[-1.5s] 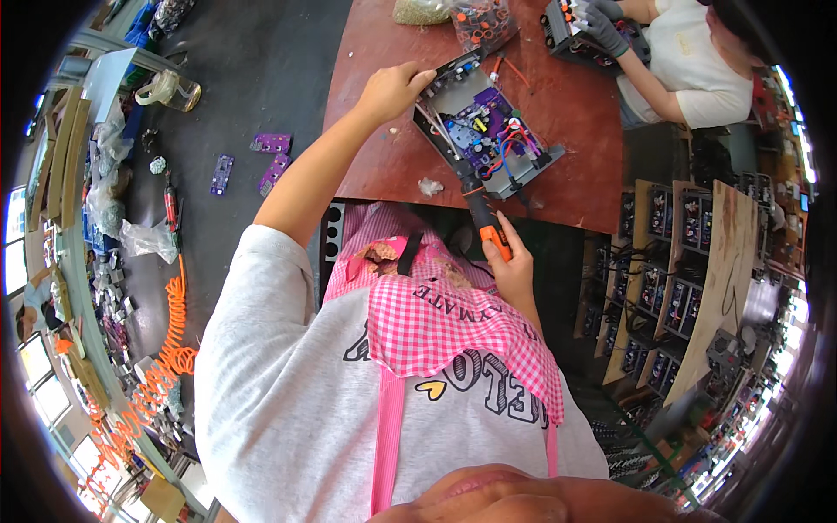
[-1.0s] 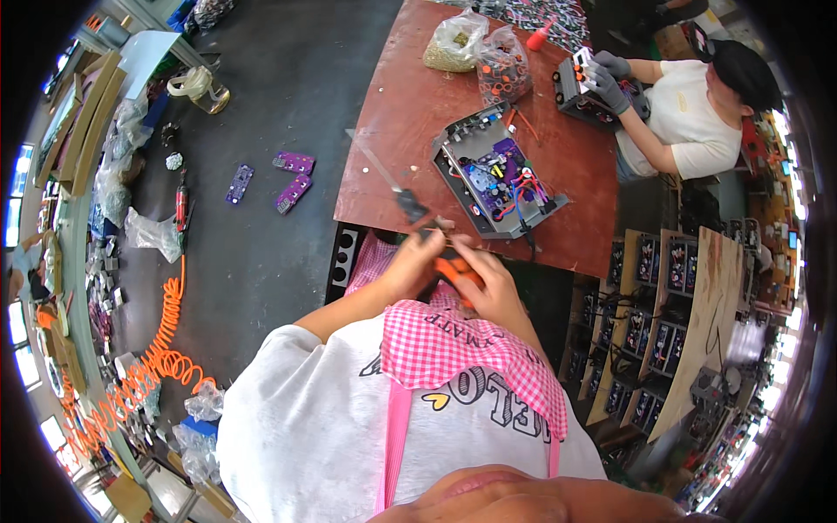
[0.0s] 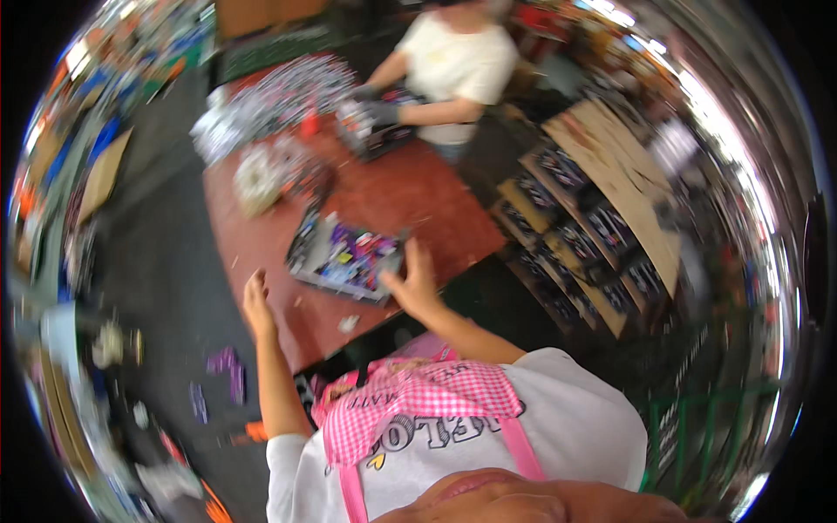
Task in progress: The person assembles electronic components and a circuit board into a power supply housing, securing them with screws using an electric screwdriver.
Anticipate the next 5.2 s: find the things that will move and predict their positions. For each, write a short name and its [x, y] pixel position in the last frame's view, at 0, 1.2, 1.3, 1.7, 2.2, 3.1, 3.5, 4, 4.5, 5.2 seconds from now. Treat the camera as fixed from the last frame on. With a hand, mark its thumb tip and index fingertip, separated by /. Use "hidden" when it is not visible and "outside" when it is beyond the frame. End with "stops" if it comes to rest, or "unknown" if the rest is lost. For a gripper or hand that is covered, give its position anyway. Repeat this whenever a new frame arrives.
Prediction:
open power supply with white panel: [345, 256] [423, 238] [424, 234] [407, 245] [405, 250] [405, 244] stops
left hand: [250, 282]/[257, 273] [405, 203]/[390, 207] [402, 193]/[399, 201] [363, 213]/[370, 212] [368, 238]/[351, 220] [395, 226]/[395, 217] [397, 224]/[397, 215] [366, 178]/[362, 172] [303, 163]/[298, 162] [293, 154]/[294, 152]
right hand: [382, 274]/[408, 238] [468, 220]/[467, 206] [461, 228]/[460, 212] [431, 212]/[420, 208] [424, 207]/[411, 207] [411, 216]/[413, 208] [412, 217]/[416, 209] [419, 219]/[423, 213] stops

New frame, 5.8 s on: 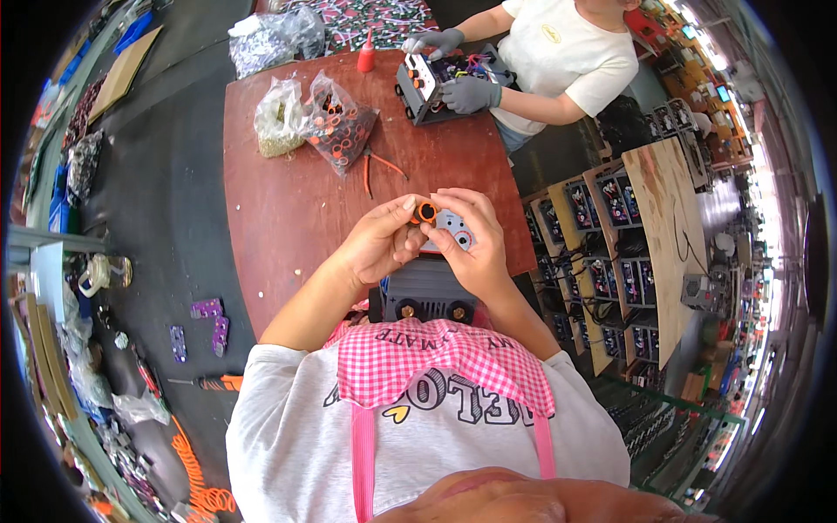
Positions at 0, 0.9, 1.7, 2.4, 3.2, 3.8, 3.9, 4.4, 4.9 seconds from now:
orange and black knob: [425, 212] [453, 235] [446, 236] stops
left hand: [409, 197]/[430, 206] [402, 229]/[395, 210] [403, 228]/[395, 212] [405, 227]/[396, 211] [409, 229]/[399, 213] stops
right hand: [433, 229]/[440, 200] [454, 243]/[449, 226] [448, 245]/[441, 227] stops

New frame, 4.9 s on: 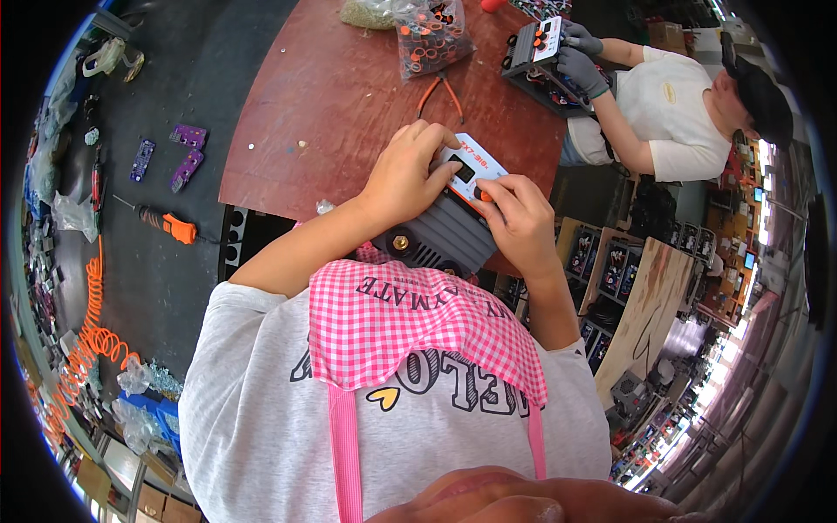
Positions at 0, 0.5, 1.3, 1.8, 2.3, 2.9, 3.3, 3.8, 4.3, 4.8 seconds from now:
open power supply with white panel: [445, 213] [446, 214] [446, 214] [445, 213] [445, 212] [448, 212] [460, 215] [463, 223] [461, 222] [452, 216]
orange and black knob: [483, 194] [482, 193] [482, 193] [479, 192] [479, 192] [494, 193] [516, 184] [516, 191] [505, 197] [489, 196]
left hand: [452, 166]/[452, 146] [452, 166]/[451, 146] [452, 167]/[450, 148] [452, 167]/[450, 149] [452, 167]/[449, 149] [453, 168]/[448, 150] [470, 188]/[478, 171] [479, 197]/[479, 190] [478, 198]/[480, 189] [445, 166]/[449, 136]
right hand: [482, 202]/[487, 184] [480, 203]/[486, 185] [482, 203]/[486, 183] [481, 203]/[484, 182] [482, 203]/[484, 183] [494, 200]/[498, 182] [513, 190]/[518, 171] [513, 198]/[520, 178] [499, 207]/[513, 187] [488, 207]/[495, 189]

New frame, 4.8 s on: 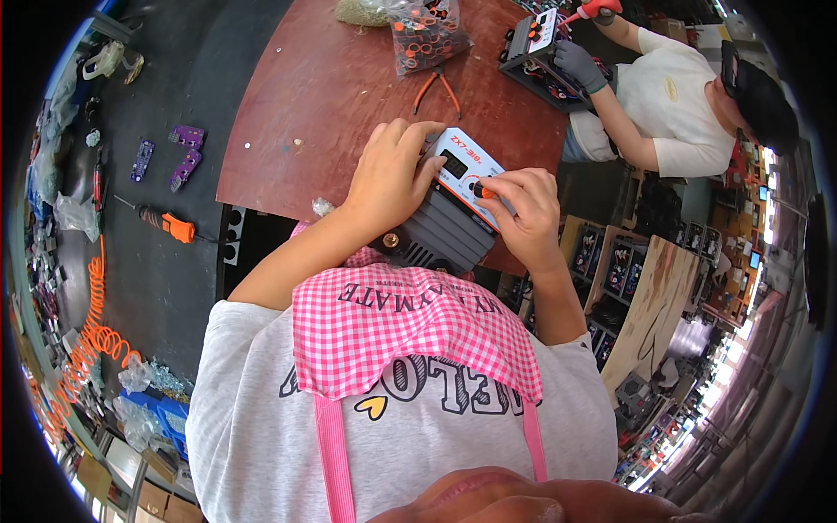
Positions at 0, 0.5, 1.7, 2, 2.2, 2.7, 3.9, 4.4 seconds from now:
right hand: [483, 202]/[489, 183] [477, 199]/[482, 180] [475, 196]/[481, 179] [475, 193]/[479, 178] [474, 194]/[478, 178] [473, 193]/[478, 178] [500, 205]/[497, 194] [504, 208]/[491, 189]

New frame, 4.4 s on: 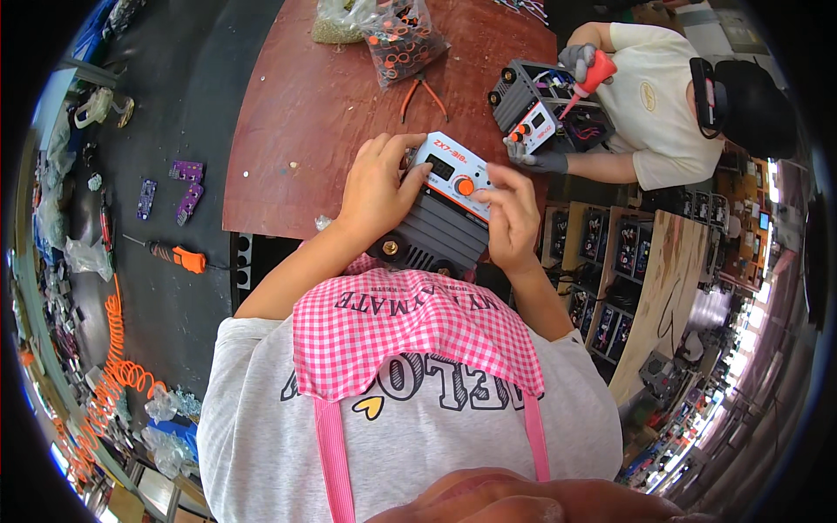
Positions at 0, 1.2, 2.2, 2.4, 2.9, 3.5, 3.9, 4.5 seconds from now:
open power supply with white panel: [437, 213] [455, 218] [438, 218] stops
orange and black knob: hidden [503, 211] [485, 201] stops
left hand: [425, 167]/[422, 139] [456, 184]/[465, 152] [447, 170]/[453, 132] stops
right hand: [497, 204]/[481, 187] [493, 222]/[507, 200] [488, 210]/[485, 191] [489, 211]/[483, 192] [487, 210]/[481, 192] [497, 215]/[495, 198] [510, 228]/[499, 204] [473, 209]/[493, 191]

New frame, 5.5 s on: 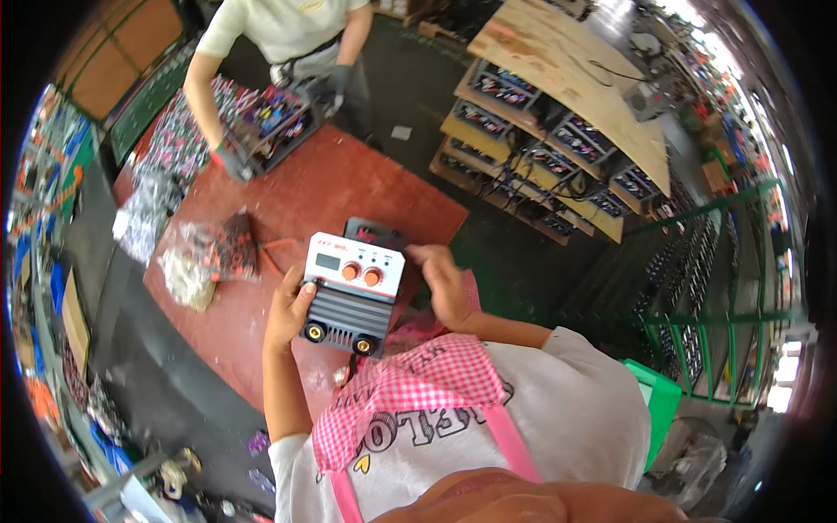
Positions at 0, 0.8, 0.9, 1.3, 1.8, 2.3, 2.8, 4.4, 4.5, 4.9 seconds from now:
open power supply with white panel: [351, 288] [359, 297] [355, 271] [317, 167] [295, 169] stops
orange and black knob: [351, 271] [352, 327] [344, 302] [280, 204] hidden hidden hidden hidden hidden hidden
orange and black knob: [373, 277] [370, 340] [362, 313] [292, 214] hidden hidden hidden hidden hidden hidden
left hand: [313, 285]/[316, 266] [289, 328]/[297, 316] [283, 302]/[293, 290] [248, 200]/[268, 188] [267, 247]/[268, 244] [355, 273]/[342, 263] [352, 270]/[337, 261] [636, 97]/[624, 89] [638, 96]/[629, 82] [637, 97]/[630, 86]
right hand: [429, 262]/[414, 253] [412, 220]/[404, 226] [412, 199]/[405, 204] [370, 114]/[367, 119] [380, 177]/[373, 181] [448, 97]/[452, 81] [529, 285]/[528, 282] [669, 108]/[668, 110] [665, 105]/[660, 106] [667, 98]/[663, 99]

